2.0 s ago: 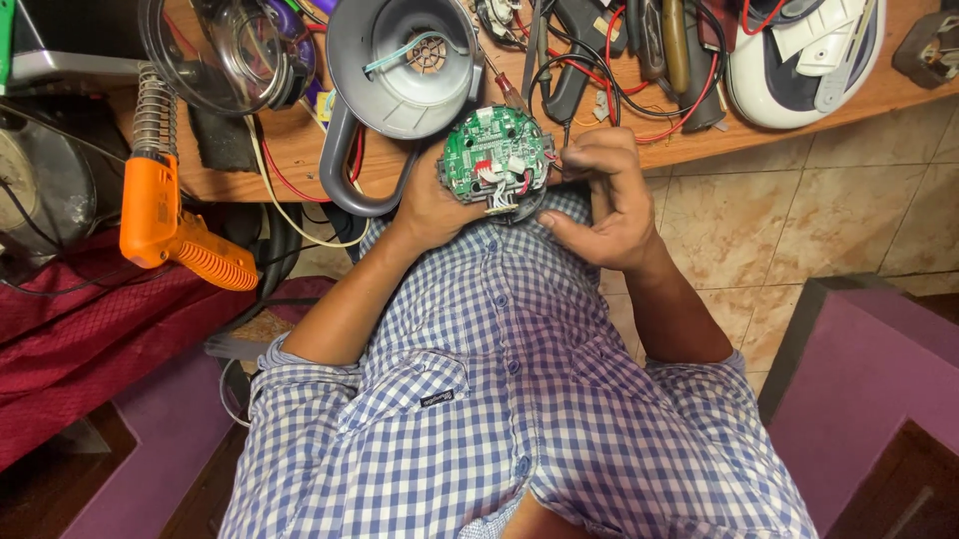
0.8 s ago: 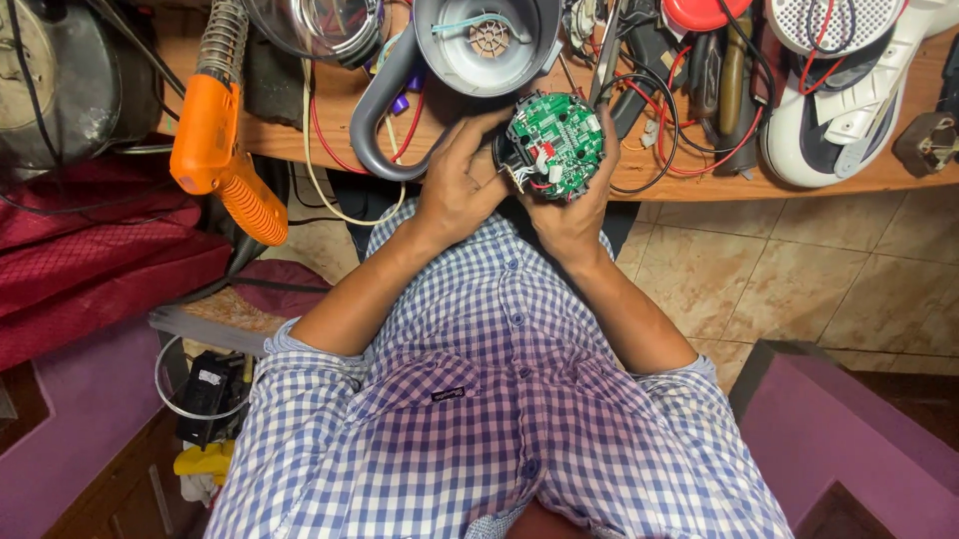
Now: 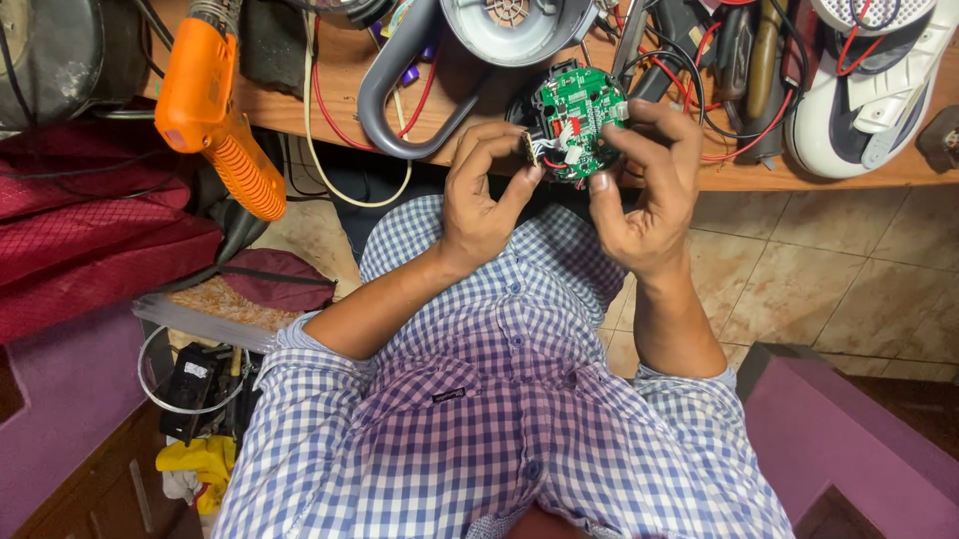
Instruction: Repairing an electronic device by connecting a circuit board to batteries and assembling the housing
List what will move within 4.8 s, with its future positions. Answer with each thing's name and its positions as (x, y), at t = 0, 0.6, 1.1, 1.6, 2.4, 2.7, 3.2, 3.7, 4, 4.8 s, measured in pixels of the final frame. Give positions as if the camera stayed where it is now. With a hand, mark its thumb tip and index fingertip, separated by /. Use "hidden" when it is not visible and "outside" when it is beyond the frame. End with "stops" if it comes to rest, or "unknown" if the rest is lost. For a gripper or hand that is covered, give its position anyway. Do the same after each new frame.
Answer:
battery pack assembly with green circuit board: (571, 127) (565, 129) (558, 127) (578, 123) (574, 137) (586, 128) (576, 139) (588, 130) stops
left hand: (535, 168)/(526, 146) (527, 159)/(528, 144) (529, 154)/(534, 137) (564, 186)/(539, 101) (554, 195)/(534, 101) (561, 199)/(547, 92) (577, 189)/(536, 114) (554, 161)/(557, 118) (541, 160)/(560, 118) (542, 162)/(566, 122)
right hand: (598, 171)/(606, 125) (553, 175)/(566, 146) (545, 180)/(561, 165) (600, 159)/(617, 154) (642, 167)/(678, 160) (648, 167)/(659, 161) (596, 183)/(613, 172) (607, 175)/(621, 148) (600, 175)/(607, 150) (617, 174)/(626, 165)

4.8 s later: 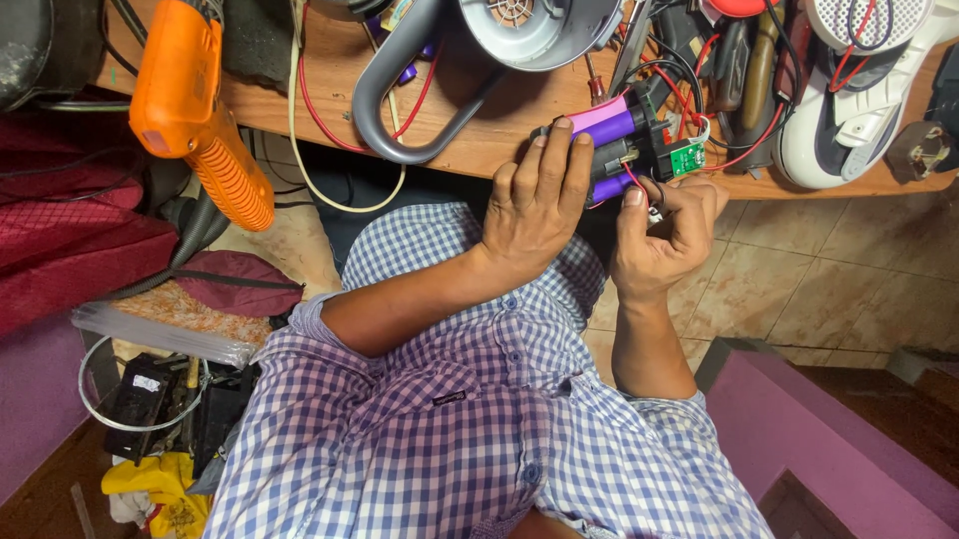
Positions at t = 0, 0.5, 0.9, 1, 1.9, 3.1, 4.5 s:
battery pack assembly with green circuit board: (611, 147) (606, 146) (605, 149) (606, 148) (609, 145) (611, 147) (609, 188)
left hand: (557, 174)/(586, 134) (596, 198)/(574, 128) (598, 194)/(564, 131) (600, 193)/(565, 134) (607, 197)/(559, 133) (606, 198)/(562, 137) (544, 233)/(582, 159)
right hand: (634, 188)/(641, 179) (639, 178)/(645, 168) (619, 173)/(632, 155) (618, 168)/(636, 149) (645, 157)/(647, 160) (654, 161)/(664, 165) (713, 230)/(734, 196)

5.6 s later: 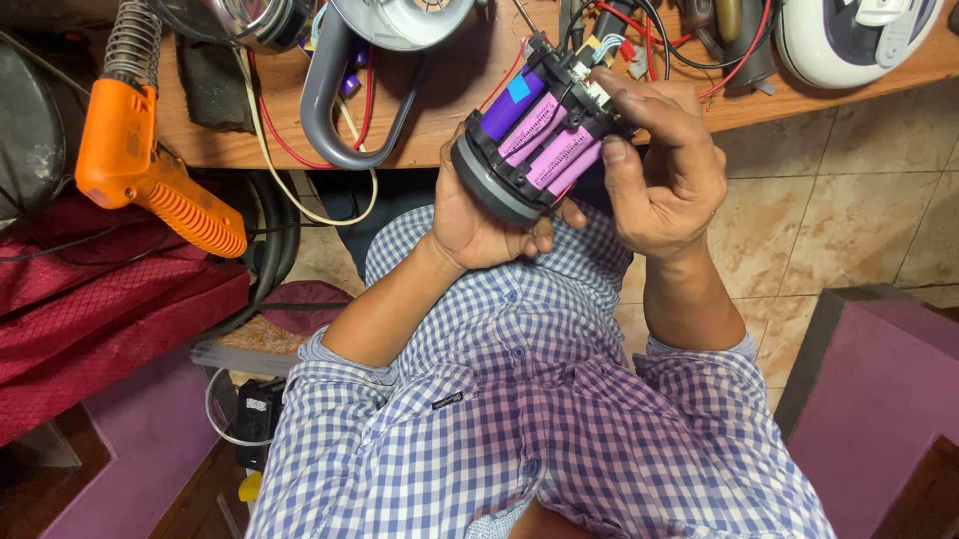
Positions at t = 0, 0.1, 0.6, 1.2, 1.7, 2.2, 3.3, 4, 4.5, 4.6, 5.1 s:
battery pack assembly with green circuit board: (535, 135) (535, 133) (538, 137) (530, 138) (513, 153) (520, 157) (513, 146) (514, 146) (515, 151) (517, 152) (523, 128)
left hand: (462, 127)/(578, 166) (462, 129)/(576, 179) (457, 127)/(542, 121) (461, 127)/(560, 179) (469, 133)/(559, 220) (467, 167)/(546, 213) (509, 176)/(495, 112) (518, 170)/(510, 118) (513, 175)/(511, 126) (519, 181)/(503, 114) (529, 176)/(488, 82)
right hand: (615, 138)/(625, 100) (615, 136)/(625, 95) (610, 136)/(630, 90) (637, 100)/(613, 72) (579, 179)/(621, 66) (524, 207)/(527, 155) (522, 162)/(531, 127) (569, 120)/(571, 110) (588, 117)/(582, 109) (595, 120)/(586, 117) (587, 159)/(606, 146)

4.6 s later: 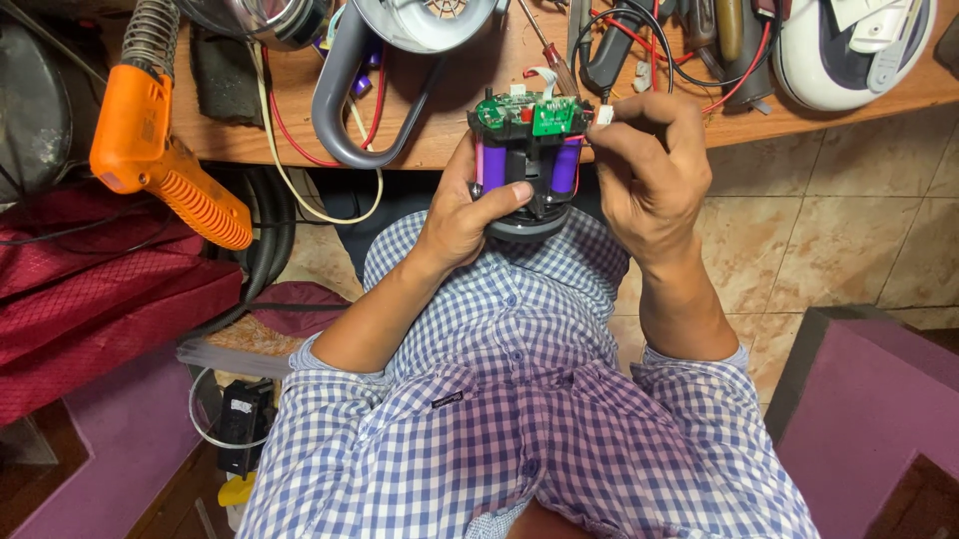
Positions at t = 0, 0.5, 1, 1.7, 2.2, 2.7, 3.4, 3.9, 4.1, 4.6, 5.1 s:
battery pack assembly with green circuit board: (526, 159) (533, 136) (535, 143) stops
left hand: (526, 187)/(512, 122) (535, 183)/(500, 90) (537, 174)/(510, 95) (524, 173)/(533, 105) (522, 159)/(542, 111) (519, 221)/(522, 102) (525, 181)/(514, 109) (530, 192)/(523, 125) stops
right hand: (603, 131)/(595, 127) (595, 168)/(614, 156) (581, 169)/(594, 155) (589, 183)/(612, 189) (585, 190)/(608, 199) (566, 195)/(584, 199) (587, 199)/(589, 185) (575, 200)/(579, 203) (575, 197)/(581, 201) stops

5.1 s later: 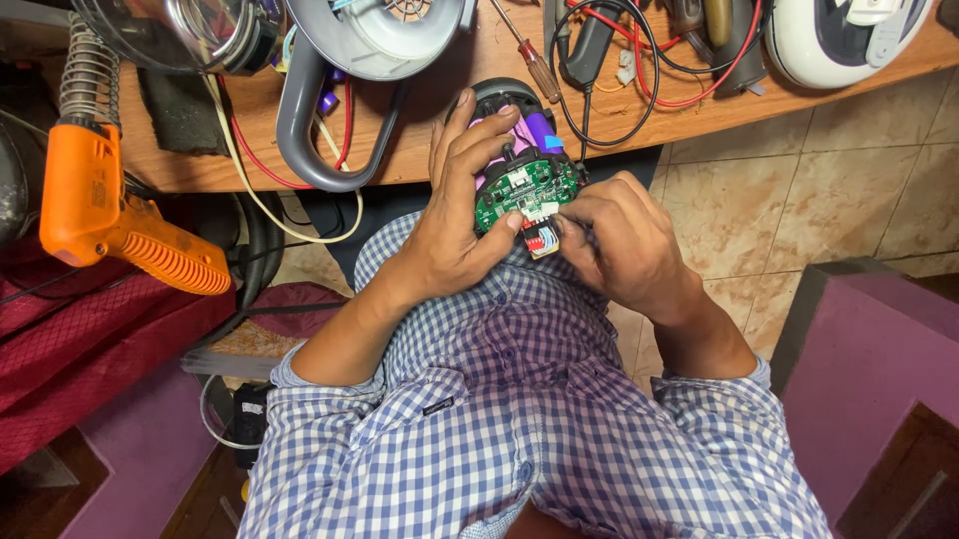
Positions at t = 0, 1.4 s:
left hand: (518, 208)/(509, 139) (549, 220)/(520, 162)
right hand: (561, 220)/(568, 211) (585, 208)/(583, 193)

